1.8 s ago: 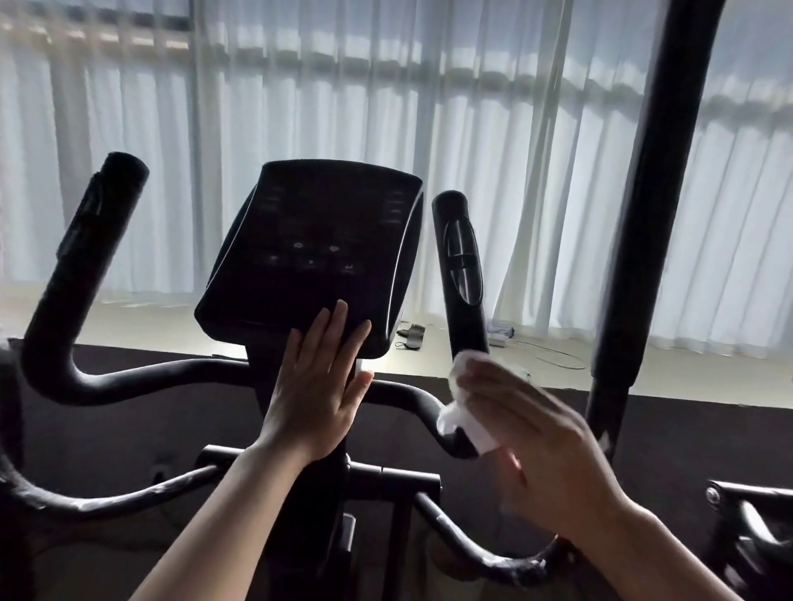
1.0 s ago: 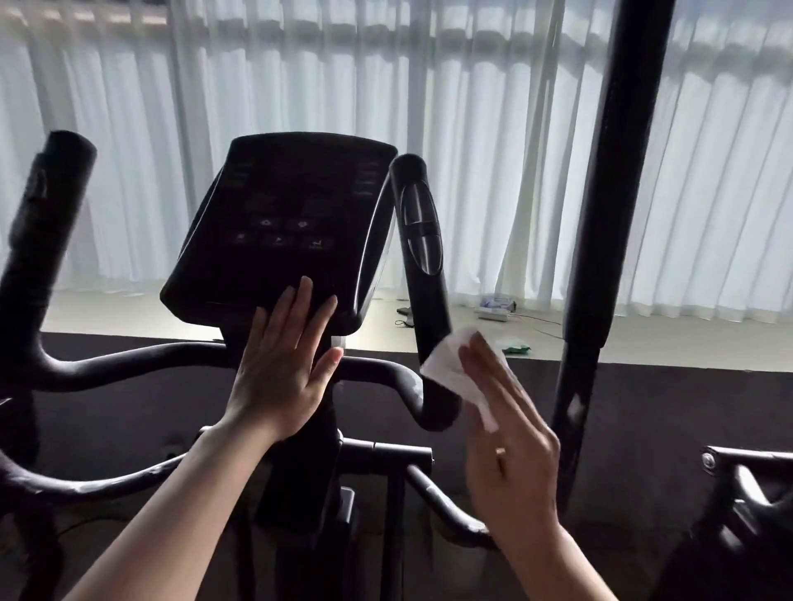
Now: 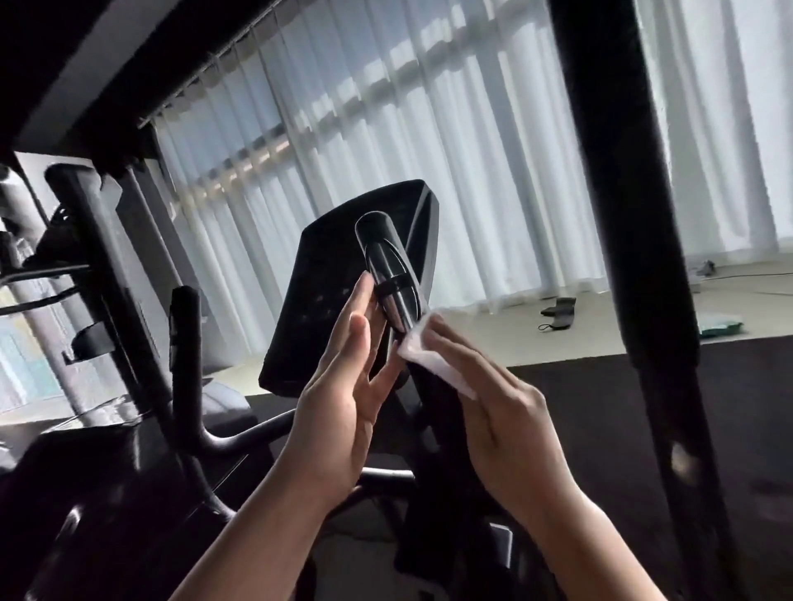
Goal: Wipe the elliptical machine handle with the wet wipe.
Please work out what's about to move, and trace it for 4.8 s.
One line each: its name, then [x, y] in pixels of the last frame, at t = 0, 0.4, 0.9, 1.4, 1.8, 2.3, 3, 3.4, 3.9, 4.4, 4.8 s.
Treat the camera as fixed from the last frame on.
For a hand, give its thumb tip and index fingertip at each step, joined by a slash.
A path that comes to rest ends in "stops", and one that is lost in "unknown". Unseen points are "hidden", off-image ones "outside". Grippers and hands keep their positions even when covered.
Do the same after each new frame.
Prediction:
white wet wipe: [429, 354] [515, 503] [521, 465] [423, 467] [433, 400] [462, 430] [474, 418] [442, 425] [447, 434] [384, 374] [364, 309]
left hand: [368, 317]/[383, 269] [462, 460]/[426, 387] [440, 477]/[444, 405] [342, 429]/[326, 376] [351, 398]/[338, 356] [351, 393]/[340, 356] [353, 392]/[340, 356] [350, 394]/[339, 357] [352, 398]/[341, 358] [347, 402]/[346, 363] [345, 405]/[342, 365]
right hand: [468, 377]/[427, 329] [521, 532]/[498, 484] [525, 473]/[487, 449] [419, 525]/[413, 485] [424, 430]/[424, 391] [443, 460]/[457, 446] [476, 483]/[508, 451] [426, 458]/[442, 440] [446, 471]/[458, 464] [379, 384]/[410, 394] [373, 348]/[400, 338]

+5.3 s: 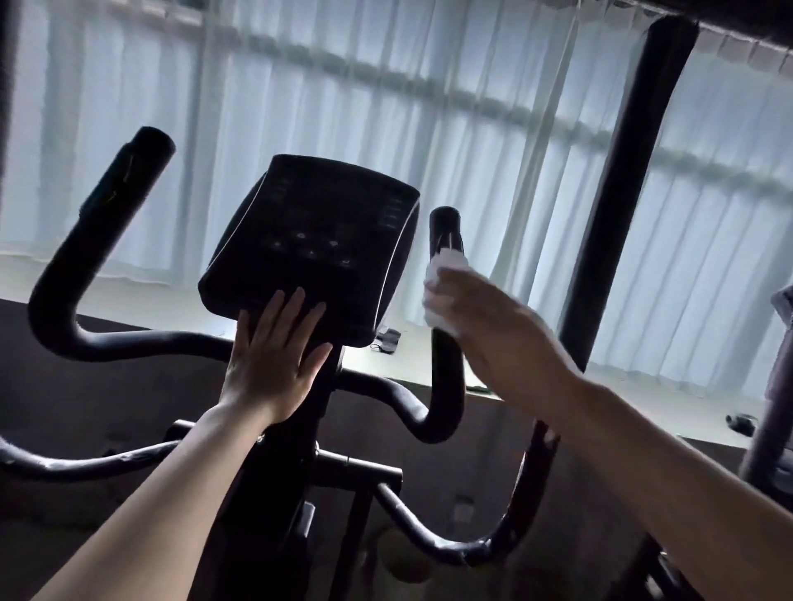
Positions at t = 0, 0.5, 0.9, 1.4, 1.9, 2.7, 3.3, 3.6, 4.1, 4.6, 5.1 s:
white wet wipe: [442, 283] [433, 286] [432, 418] [449, 344] [433, 463] outside outside [750, 560] [685, 273] [559, 320] [637, 62]
left hand: [324, 344]/[314, 295] [324, 348]/[310, 296] [349, 404]/[344, 349] [371, 442]/[373, 393] [395, 486]/[404, 433] outside outside/[751, 577] outside/[761, 495] [606, 357]/[580, 309] [508, 306]/[499, 263] [519, 221]/[498, 190]
right hand: [448, 318]/[428, 282] [430, 323]/[425, 327] [435, 467]/[424, 452] [442, 399]/[424, 377] [429, 490]/[414, 471] outside outside/[684, 565] [762, 543]/[716, 536] [686, 281]/[666, 272] [567, 322]/[565, 328] [637, 94]/[631, 93]

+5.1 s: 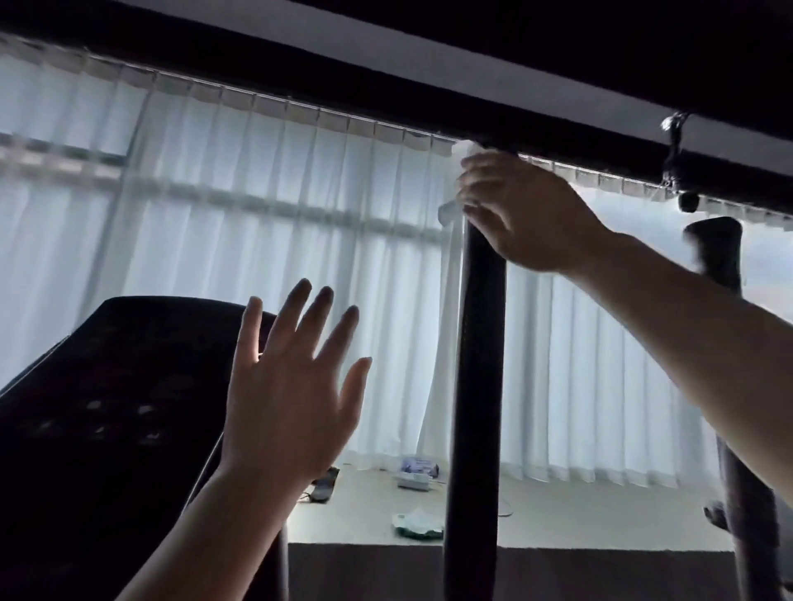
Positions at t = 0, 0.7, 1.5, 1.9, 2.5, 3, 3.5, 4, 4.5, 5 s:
white wet wipe: [458, 180] [471, 262] [460, 426] [517, 332] [547, 545] outside [543, 218] [526, 266] [531, 174] [486, 412]
left hand: [360, 359]/[340, 319] [369, 352]/[350, 300] [432, 418]/[438, 378] [442, 519]/[451, 476] [446, 533]/[454, 494] [462, 544]/[467, 502] [508, 321]/[504, 287] [568, 318]/[519, 296] [582, 328]/[520, 324] [606, 392]/[530, 345]
right hand: [465, 208]/[467, 209] [487, 282]/[456, 279] [468, 465]/[437, 448] [526, 357]/[501, 327] [563, 562]/[532, 528] outside/[499, 573] [555, 231]/[530, 205] [524, 289]/[531, 254] [537, 194]/[522, 168] [492, 445]/[487, 398]

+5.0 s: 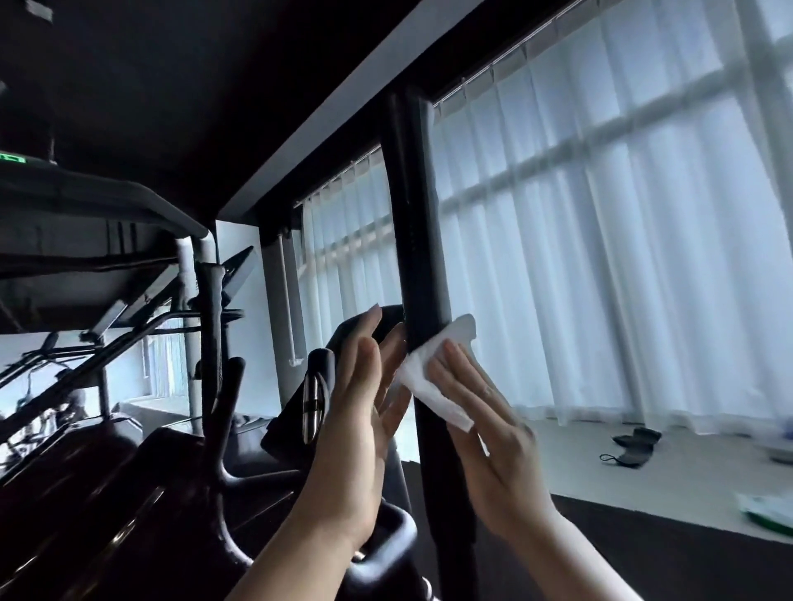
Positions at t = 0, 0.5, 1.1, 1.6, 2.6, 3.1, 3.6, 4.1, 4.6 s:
white wet wipe: [431, 369] outside outside outside [529, 550] [506, 555] [535, 489] [446, 137] [453, 213]
left hand: [382, 340]/[398, 300] outside outside outside [543, 557]/[510, 526] [517, 572]/[488, 533] [559, 519]/[533, 447] [518, 269]/[512, 244] [464, 218]/[405, 203]
right hand: [445, 401]/[436, 355] outside outside outside [519, 529]/[510, 544] [484, 527]/[489, 556] [511, 466]/[508, 486] [448, 145]/[443, 129] [458, 239]/[451, 217]

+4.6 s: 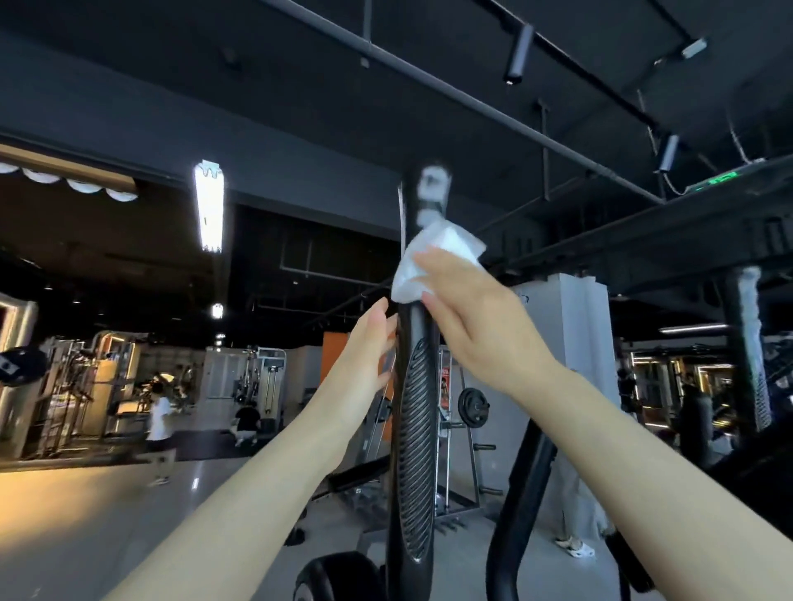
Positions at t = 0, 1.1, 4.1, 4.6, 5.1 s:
white wet wipe: [434, 257] [414, 234] [434, 215] [432, 333] [430, 467]
left hand: [372, 291]/[389, 284] [350, 353]/[372, 333] unknown
right hand: [430, 288]/[408, 275] [413, 270]/[396, 258] [440, 256]/[434, 208] unknown

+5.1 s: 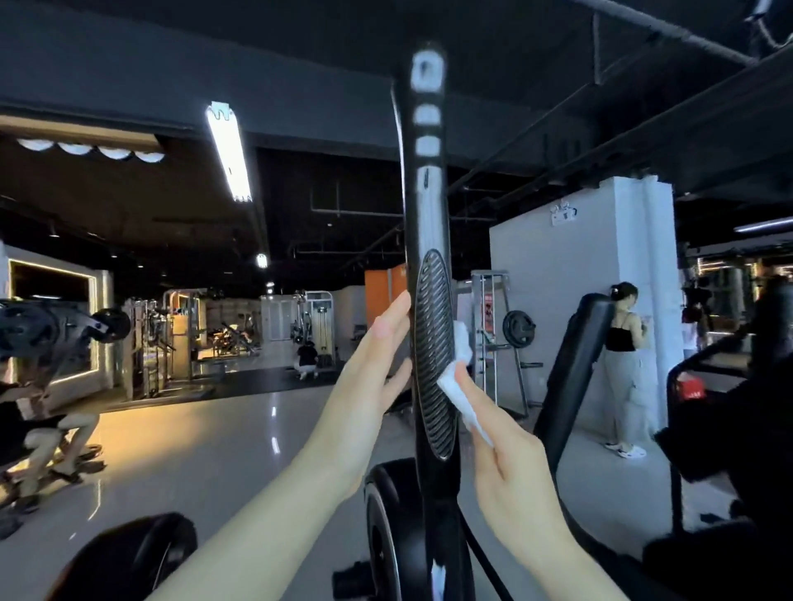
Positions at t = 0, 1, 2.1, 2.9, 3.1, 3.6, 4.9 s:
white wet wipe: [458, 378] [465, 336] [426, 522] hidden hidden hidden outside
left hand: [395, 322]/[427, 293] [375, 474]/[404, 449] [357, 588]/[367, 539] unknown
right hand: [476, 426]/[455, 358] [515, 403]/[470, 343] [443, 546]/[425, 545] outside outside unknown

